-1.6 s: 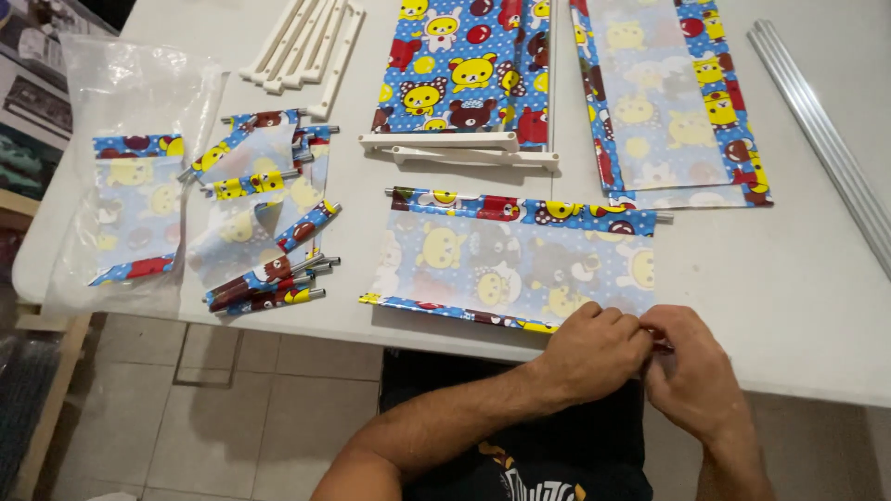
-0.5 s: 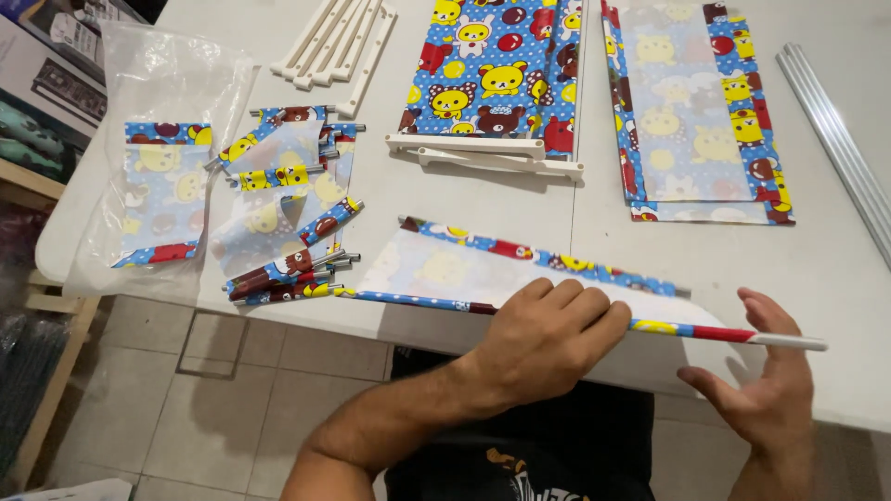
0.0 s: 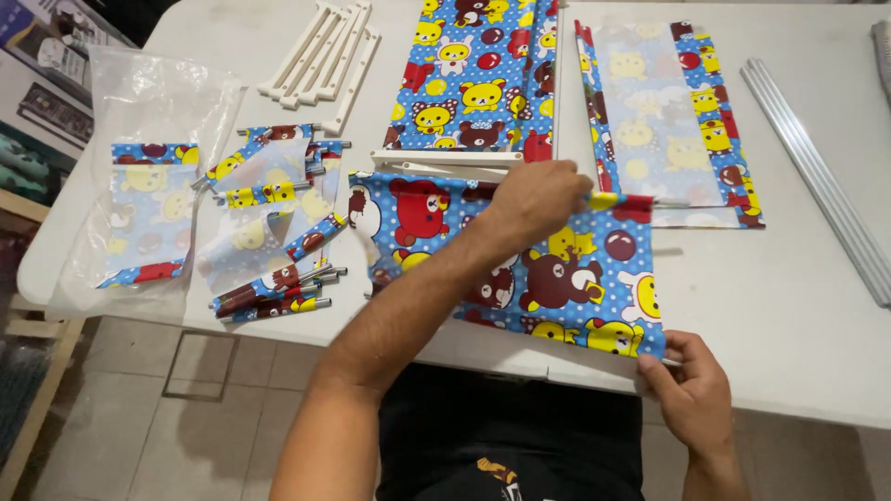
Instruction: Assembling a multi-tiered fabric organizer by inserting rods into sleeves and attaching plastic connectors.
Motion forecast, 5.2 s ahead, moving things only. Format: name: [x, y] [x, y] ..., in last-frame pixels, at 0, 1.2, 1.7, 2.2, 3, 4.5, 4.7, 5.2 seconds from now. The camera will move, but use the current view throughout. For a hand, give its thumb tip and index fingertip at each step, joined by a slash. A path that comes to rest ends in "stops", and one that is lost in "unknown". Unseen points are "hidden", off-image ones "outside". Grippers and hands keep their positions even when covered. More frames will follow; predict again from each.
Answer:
blue bear-print fabric panel with rods: [522, 264] [506, 270] [499, 271] [487, 285] stops
white plastic connector bar: hidden [383, 28] [775, 163] [731, 239] [738, 279] [697, 290] [696, 290] [678, 286]
left hand: [588, 204]/[578, 201] [360, 103]/[363, 114] [652, 250]/[647, 241] [613, 228]/[608, 215] [620, 204]/[607, 206] [617, 204]/[610, 213] [621, 211]/[610, 216] [651, 335]/[646, 326]
right hand: [643, 356]/[651, 341] [683, 331]/[686, 328] [796, 152]/[785, 125] [726, 185]/[733, 142] [713, 232]/[693, 183] [692, 222]/[699, 186] [686, 218]/[694, 185] [670, 227]/[690, 190]

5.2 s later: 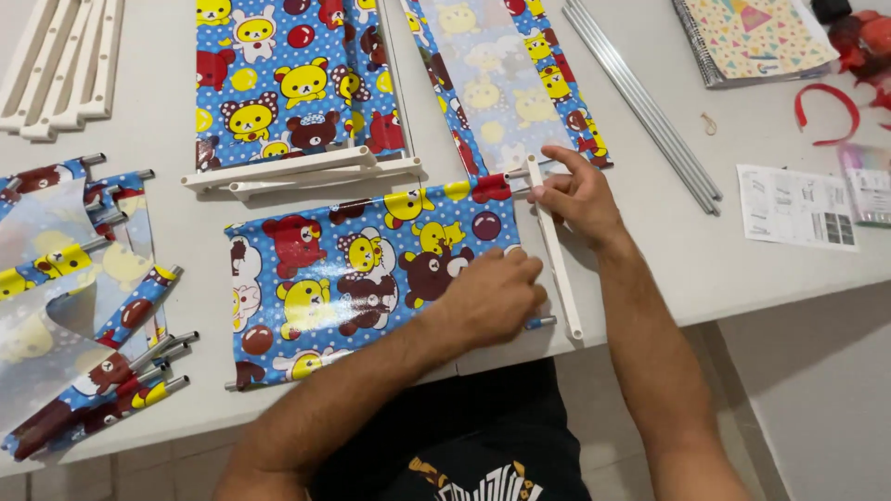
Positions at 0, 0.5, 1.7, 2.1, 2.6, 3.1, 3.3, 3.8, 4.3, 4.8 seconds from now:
blue bear-print fabric panel with rods: [379, 283] [366, 284] [376, 276] [378, 276] [393, 310] [286, 171] [372, 150] [469, 173] [473, 173] [526, 218]
white plastic connector bar: [554, 248] [546, 250] [546, 249] [544, 251] [560, 263] [509, 244] [442, 272] [450, 285] [446, 284] [343, 358]
left hand: [541, 306]/[536, 297] [542, 331]/[538, 320] [546, 328]/[540, 322] [548, 327]/[548, 321] [491, 398]/[511, 398] [339, 309]/[344, 322] [305, 275]/[299, 270] [355, 281]/[354, 273] [356, 279]/[358, 272] [325, 202]/[341, 170]
right hand: [534, 193]/[544, 149] [560, 345]/[570, 291] [560, 337]/[569, 306] [559, 341]/[568, 312] [578, 363]/[586, 290] [552, 353]/[567, 296] [574, 314]/[601, 273] [540, 247]/[547, 250] [540, 247]/[546, 244] [484, 374]/[490, 359]

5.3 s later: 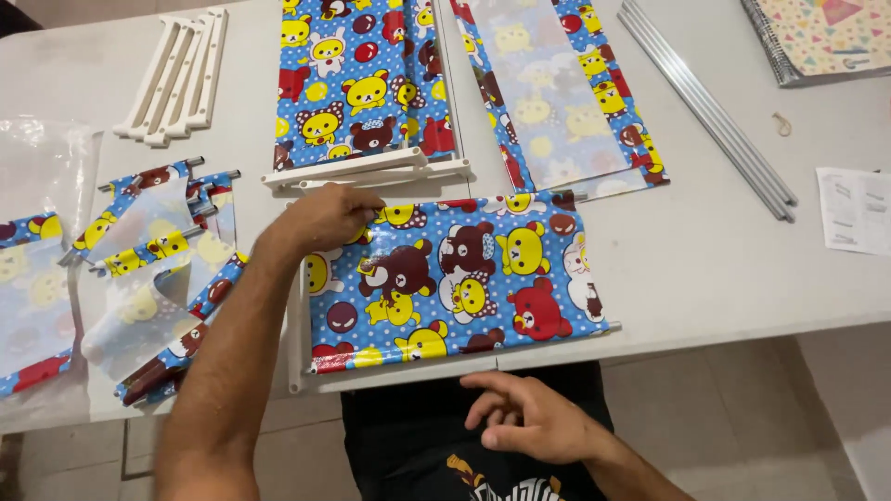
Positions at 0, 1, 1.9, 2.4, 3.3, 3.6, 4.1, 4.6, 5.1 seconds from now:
blue bear-print fabric panel with rods: [452, 283] [438, 272] [438, 272] [438, 272] [441, 288] [446, 288] [449, 286] [438, 289] [435, 295]
white plastic connector bar: [297, 320] [283, 308] stops
white plastic connector bar: hidden [186, 69] [385, 45] [680, 244] [648, 289] [649, 293] [629, 287] [627, 288] [618, 290]
left hand: [368, 213]/[382, 215] [227, 122]/[205, 122] [346, 166]/[348, 160] [557, 262]/[549, 248] [547, 205]/[541, 201] [555, 213]/[556, 201] [571, 199]/[563, 202] [566, 211]/[568, 204] [560, 214]/[568, 200]
right hand: [486, 435]/[461, 383] [638, 282]/[649, 283] [662, 278]/[661, 275] [707, 224]/[726, 180] [647, 238]/[645, 202] [635, 237]/[638, 195] [621, 226]/[615, 183] [614, 226]/[613, 180] [608, 227]/[613, 176]

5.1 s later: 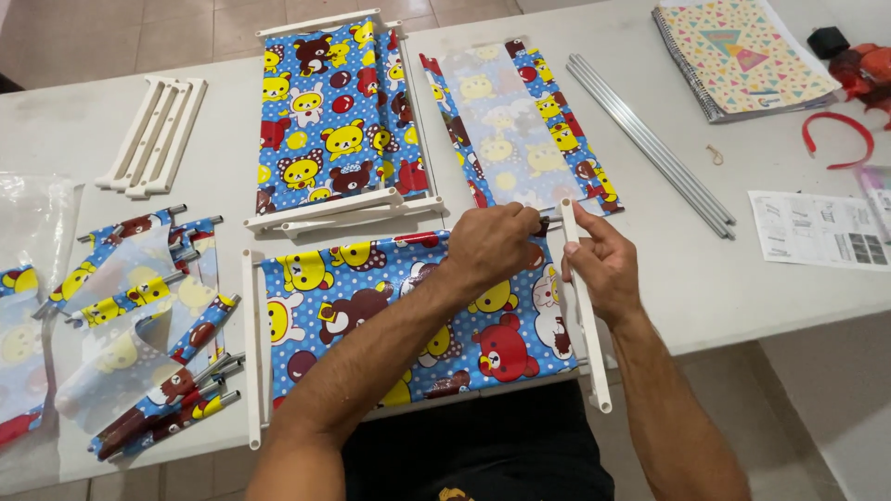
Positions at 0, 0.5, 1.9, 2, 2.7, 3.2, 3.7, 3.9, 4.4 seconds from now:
blue bear-print fabric panel with rods: [418, 320] [419, 320] [409, 312] [409, 313] [417, 312] [420, 316] [420, 317] [424, 322] [440, 329]
white plastic connector bar: [252, 348] [252, 348] [252, 348] [252, 348] [252, 348] [252, 348] [294, 329] [287, 342] [291, 353]
white plastic connector bar: [586, 306] [572, 284] [561, 274] [561, 274] [558, 270] [562, 267] [563, 272] [565, 275] [585, 298]
left hand: [529, 239]/[535, 227] [522, 237]/[516, 225] [572, 356]/[572, 347] [574, 355]/[573, 346] [493, 376]/[485, 339] [226, 398]/[227, 355] [244, 396]/[248, 337] [250, 376]/[244, 340] [270, 287]/[269, 270]
right hand: [572, 249]/[573, 204] [564, 266]/[588, 212] [584, 360]/[593, 326] [583, 359]/[592, 328] [583, 354]/[591, 329] [646, 266]/[600, 236] [663, 288]/[600, 236] [650, 287]/[587, 240] [628, 205]/[594, 184]

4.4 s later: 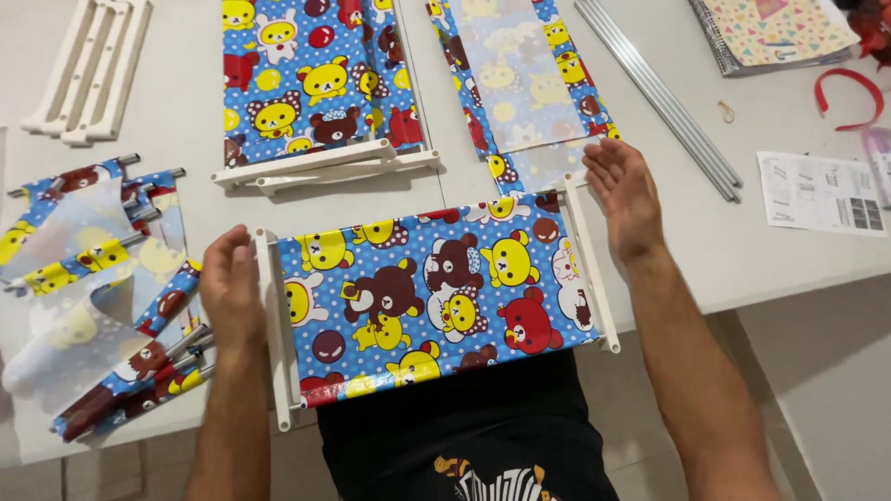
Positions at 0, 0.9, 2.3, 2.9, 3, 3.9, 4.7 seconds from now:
blue bear-print fabric panel with rods: [434, 296] [460, 312] [458, 280] [451, 280] [452, 280] [424, 277] [459, 279]
white plastic connector bar: [273, 330] [257, 353] [293, 326] [283, 318] [285, 328] [270, 314] [274, 333]
white plastic connector bar: [590, 264] [636, 280] [602, 243] [602, 250] [607, 235] [587, 230] [633, 227]
left hand: [244, 253]/[240, 233] [202, 227]/[254, 207] [220, 198]/[254, 203] [256, 389]/[273, 351] [235, 367]/[270, 339] [224, 348]/[258, 289] [308, 362]/[310, 330]
right hand: [646, 164]/[606, 140] [687, 198]/[616, 142] [647, 127]/[606, 126] [634, 284]/[631, 277] [659, 258]/[640, 274] [643, 235]/[581, 200] [709, 261]/[640, 208]

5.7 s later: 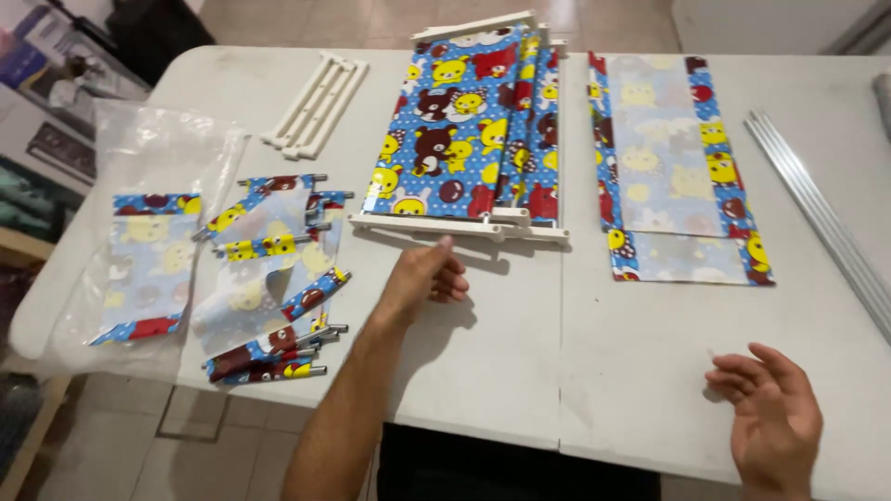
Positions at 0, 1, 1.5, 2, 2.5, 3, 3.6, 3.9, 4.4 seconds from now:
white plastic connector bar: [313, 104] [311, 97] [693, 250] outside outside outside outside outside hidden
bear-print fabric sleeve sheet: [661, 143] [661, 143] [661, 143] [684, 150] [697, 140] [755, 382] [696, 422] [563, 367] [538, 348]
left hand: [449, 237]/[462, 272] [318, 150]/[309, 161] [560, 326]/[547, 321] [631, 233]/[638, 203] [640, 203]/[644, 206] outside/[707, 489] [568, 451]/[576, 452] [466, 420]/[471, 407] [459, 412]/[451, 388]
right hand: [769, 382]/[756, 350] [719, 370]/[721, 349] [676, 363]/[669, 319] outside outside [823, 472]/[862, 449] [861, 413]/outside [736, 363]/[761, 317] [713, 356]/[726, 338]

